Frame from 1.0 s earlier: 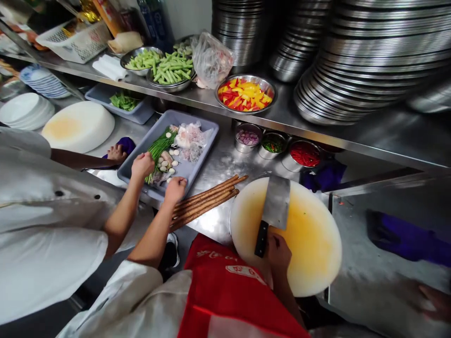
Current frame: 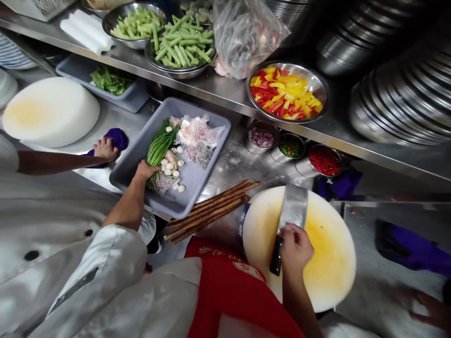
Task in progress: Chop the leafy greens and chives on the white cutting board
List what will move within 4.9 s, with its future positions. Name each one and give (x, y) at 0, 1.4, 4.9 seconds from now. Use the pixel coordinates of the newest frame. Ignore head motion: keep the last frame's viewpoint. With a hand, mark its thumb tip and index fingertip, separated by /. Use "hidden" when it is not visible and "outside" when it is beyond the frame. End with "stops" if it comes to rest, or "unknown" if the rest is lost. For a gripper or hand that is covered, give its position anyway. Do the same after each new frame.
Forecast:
bunch of green chives: (160, 147) (160, 147) (154, 157)
left hand: (161, 169)/(148, 164) (152, 147)/(163, 155) unknown

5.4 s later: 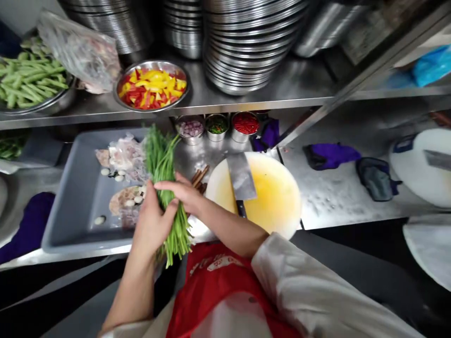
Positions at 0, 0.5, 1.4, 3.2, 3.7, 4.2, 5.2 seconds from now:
cleaver with black handle: (241, 181) (241, 181) (241, 169) (311, 216) (309, 205) (312, 206) (319, 187)
bunch of green chives: (166, 192) (286, 199) (270, 190) (286, 175) (286, 175) (286, 175) (260, 177)
left hand: (175, 198)/(154, 177) (252, 196)/(247, 190) (248, 198)/(253, 176) (261, 153)/(262, 152) (274, 131)/(274, 128) unknown
right hand: (154, 185)/(156, 175) (244, 191)/(233, 176) (239, 217)/(242, 201) (297, 254)/(295, 253) (294, 242)/(293, 241) (294, 241)/(294, 241) (312, 220)/(310, 216)

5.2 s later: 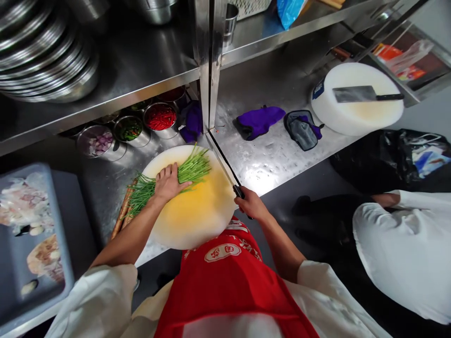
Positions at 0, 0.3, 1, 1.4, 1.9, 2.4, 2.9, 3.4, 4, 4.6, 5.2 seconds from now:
cleaver with black handle: (227, 169) (229, 168) (227, 167) (227, 167) (230, 170) (232, 156) (219, 160) stops
bunch of green chives: (171, 179) (175, 180) (174, 178) (176, 187) (177, 186) (175, 191) (171, 195) (175, 200) (171, 195) (179, 215) (190, 220)
bunch of thicker green stalks: hidden hidden hidden (172, 158) (163, 168) (163, 168) (168, 167) (171, 169) (164, 167) (160, 169) (167, 172)
left hand: (189, 182)/(177, 164) (177, 176)/(174, 169) (177, 175)/(171, 162) (173, 169)/(167, 156) (185, 197)/(180, 177) (187, 195)/(177, 182) (186, 197)/(178, 185) (184, 202)/(179, 193) (188, 200)/(178, 188) (193, 210)/(196, 199) (195, 224)/(185, 205)
right hand: (236, 200)/(235, 196) (238, 200)/(236, 196) (238, 201)/(235, 195) (238, 201)/(236, 195) (244, 205)/(239, 197) (244, 177)/(244, 169) (165, 182)/(163, 184) (186, 181)/(187, 184) (171, 183)/(149, 175) (158, 182)/(151, 172) (163, 196)/(153, 190)

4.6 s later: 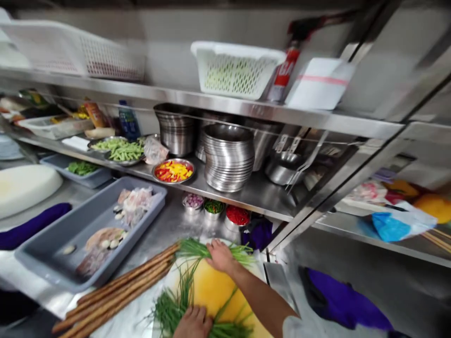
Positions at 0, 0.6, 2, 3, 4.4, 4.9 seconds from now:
bunch of green chives: (197, 324) (213, 335) (191, 300) (194, 298) (207, 318) (193, 320)
bunch of thicker green stalks: (215, 252) (224, 262) (215, 256) stops
left hand: outside/(219, 325) outside/(209, 319) (209, 336)/(212, 300) (214, 315)/(214, 294) (187, 303)/(190, 301) unknown
right hand: (207, 261)/(207, 247) (207, 284)/(201, 266) outside/(263, 328) (224, 334)/(219, 328) (194, 308)/(197, 308) unknown

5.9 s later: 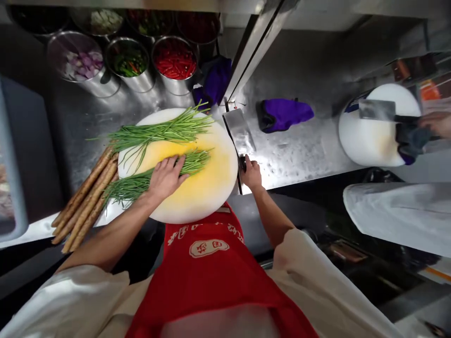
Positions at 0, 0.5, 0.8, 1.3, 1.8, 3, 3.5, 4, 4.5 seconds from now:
cleaver with black handle: (240, 136) (255, 168) (224, 177) (218, 182) stops
left hand: (187, 177)/(186, 158) (192, 184)/(177, 161) (195, 182)/(179, 164) (190, 176)/(178, 160) (187, 182)/(178, 164) (173, 204)/(163, 186) (169, 193)/(169, 180) (155, 183)/(156, 182) (185, 176)/(187, 177)
right hand: (243, 172)/(246, 157) (259, 206)/(260, 205) (238, 217)/(233, 198) (227, 221)/(226, 202) (226, 223)/(225, 202) (228, 219)/(225, 204) (229, 217)/(225, 207) (227, 218)/(223, 207) (225, 219)/(221, 205)

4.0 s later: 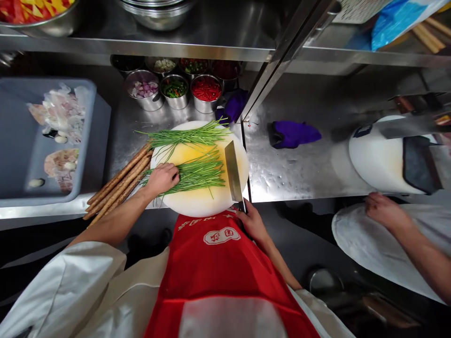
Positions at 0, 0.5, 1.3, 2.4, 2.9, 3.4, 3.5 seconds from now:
left hand: (178, 174)/(178, 174) (203, 171)/(204, 173) (203, 174)/(202, 168) (200, 145)/(201, 143) (205, 185)/(204, 162) (211, 179)/(206, 161) (212, 179)/(211, 162)

